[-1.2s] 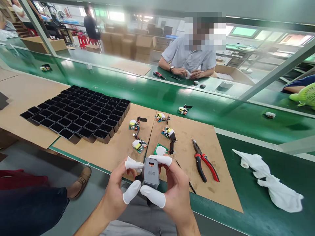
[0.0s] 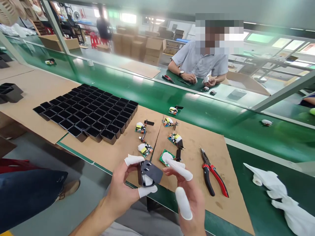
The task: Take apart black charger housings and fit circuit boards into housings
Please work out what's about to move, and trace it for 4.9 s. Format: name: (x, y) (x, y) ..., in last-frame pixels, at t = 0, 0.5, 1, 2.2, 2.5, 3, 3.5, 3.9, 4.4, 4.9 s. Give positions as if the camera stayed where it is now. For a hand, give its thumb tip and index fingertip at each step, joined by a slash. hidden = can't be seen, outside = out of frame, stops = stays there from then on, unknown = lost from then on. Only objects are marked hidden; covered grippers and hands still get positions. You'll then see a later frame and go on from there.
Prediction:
black charger housing with plug cap: (148, 175) (144, 166) (141, 165) (139, 164) (137, 163) (160, 171) (156, 174) (141, 164) stops
left hand: (153, 186)/(142, 161) (146, 171)/(144, 163) (138, 170)/(139, 169) (129, 172)/(134, 160) (117, 152)/(119, 150) (115, 151)/(118, 151) (118, 154)/(120, 152) (137, 177)/(138, 158) (142, 176)/(141, 160) (137, 179)/(141, 160)
right hand: (169, 184)/(167, 165) (149, 169)/(149, 162) (143, 169)/(140, 172) (144, 174)/(138, 168) (143, 174)/(138, 167) (164, 171)/(161, 161) (160, 174)/(157, 166) (141, 171)/(139, 169) (145, 180)/(137, 168) (143, 176)/(136, 167)

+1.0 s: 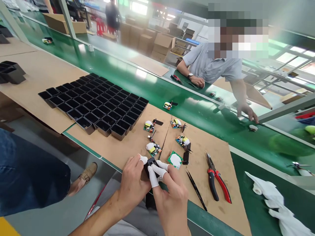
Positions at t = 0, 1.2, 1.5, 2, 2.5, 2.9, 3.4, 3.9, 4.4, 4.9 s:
black charger housing with plug cap: (151, 167) (149, 165) (150, 165) (173, 175) (166, 176) (151, 165) (149, 168) (148, 166) (158, 164) (147, 165)
left hand: (147, 170)/(148, 170) (139, 172)/(145, 160) (127, 151)/(130, 148) (126, 150)/(129, 149) (129, 153)/(130, 151) (146, 177)/(149, 159) (150, 177)/(151, 161) (144, 179)/(150, 160) (138, 155)/(140, 148) (133, 146)/(134, 145)
right hand: (155, 171)/(151, 174) (155, 176)/(150, 170) (155, 176)/(152, 169) (177, 175)/(173, 164) (171, 177)/(167, 168) (151, 173)/(150, 170) (154, 181)/(149, 169) (153, 178)/(147, 168) (160, 174)/(158, 165) (150, 172)/(144, 165)

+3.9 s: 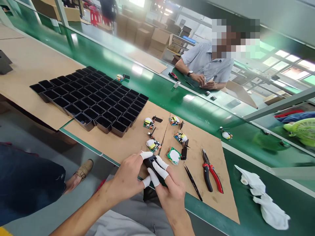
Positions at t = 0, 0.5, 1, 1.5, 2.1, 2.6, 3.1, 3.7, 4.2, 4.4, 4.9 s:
black charger housing with plug cap: (150, 163) (161, 160) (150, 161) (150, 160) (169, 170) (162, 162) (164, 164) (169, 177) (172, 182) (172, 189) (173, 195)
left hand: (146, 174)/(152, 157) (140, 152)/(142, 145) (136, 143)/(136, 142) (136, 144)/(136, 143) (137, 148)/(136, 144) (136, 147)/(136, 144) (137, 150)/(138, 146) (138, 152)/(137, 146) stops
right hand: (155, 173)/(150, 164) (163, 170)/(162, 162) (152, 168)/(147, 162) (149, 168)/(150, 165) (172, 168)/(168, 163) (158, 168)/(164, 163) (170, 163)/(165, 160) (175, 179)/(169, 170) (175, 182)/(168, 174) (170, 184)/(162, 177) (175, 182)/(160, 176)

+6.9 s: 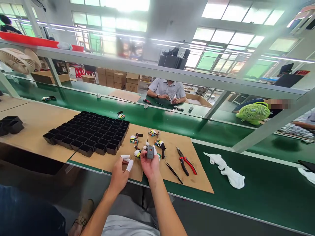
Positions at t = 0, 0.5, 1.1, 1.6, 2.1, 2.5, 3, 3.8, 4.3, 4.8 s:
black charger housing with plug cap: (150, 152) (150, 153) (142, 154) (134, 158) (134, 158) (134, 157) (139, 153) (136, 162) (148, 159) (153, 159)
left hand: (131, 160)/(130, 159) (135, 162)/(134, 160) (139, 158)/(137, 157) (125, 157)/(126, 158) (119, 156)/(124, 157) (131, 161)/(134, 155) (123, 159)/(125, 153) (137, 170)/(137, 162) (142, 159)/(146, 158) (149, 157)/(155, 156)
right hand: (152, 144)/(148, 143) (152, 145)/(147, 144) (146, 151)/(143, 150) (135, 163)/(133, 161) (135, 165)/(132, 159) (135, 160)/(134, 155) (141, 162)/(140, 149) (138, 161)/(139, 152) (146, 151)/(150, 154) (154, 148)/(154, 151)

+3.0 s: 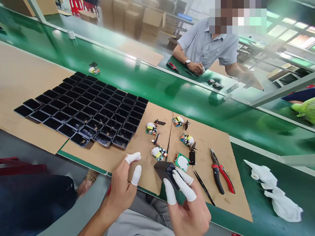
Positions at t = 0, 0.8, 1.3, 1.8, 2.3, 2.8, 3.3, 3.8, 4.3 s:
black charger housing with plug cap: (166, 172) (160, 186) (189, 208) (206, 219) (204, 227) (201, 198) (191, 207) (209, 212) (176, 192)
left hand: (137, 167)/(139, 157) (159, 198)/(159, 180) (175, 198)/(178, 187) (189, 198)/(197, 189) (187, 202)/(190, 196) unknown
right hand: (166, 182)/(170, 173) (164, 189)/(166, 175) (193, 200)/(193, 194) (215, 202)/(211, 202) (216, 210)/(209, 201) (202, 194)/(198, 191) (210, 195)/(209, 200) (207, 196)/(210, 198) (181, 177)/(165, 169)

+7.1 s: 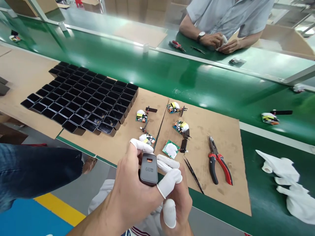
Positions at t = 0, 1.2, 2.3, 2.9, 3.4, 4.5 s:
black charger housing with plug cap: (149, 169) (151, 173) (164, 169) (139, 140) (138, 142) (140, 156)
left hand: (172, 170)/(153, 156) (174, 173)/(160, 153) (166, 173)/(162, 177) (139, 149)/(131, 151) (138, 149)/(130, 135) (134, 159)/(136, 155)
right hand: (164, 199)/(158, 164) (175, 191)/(162, 155) unknown

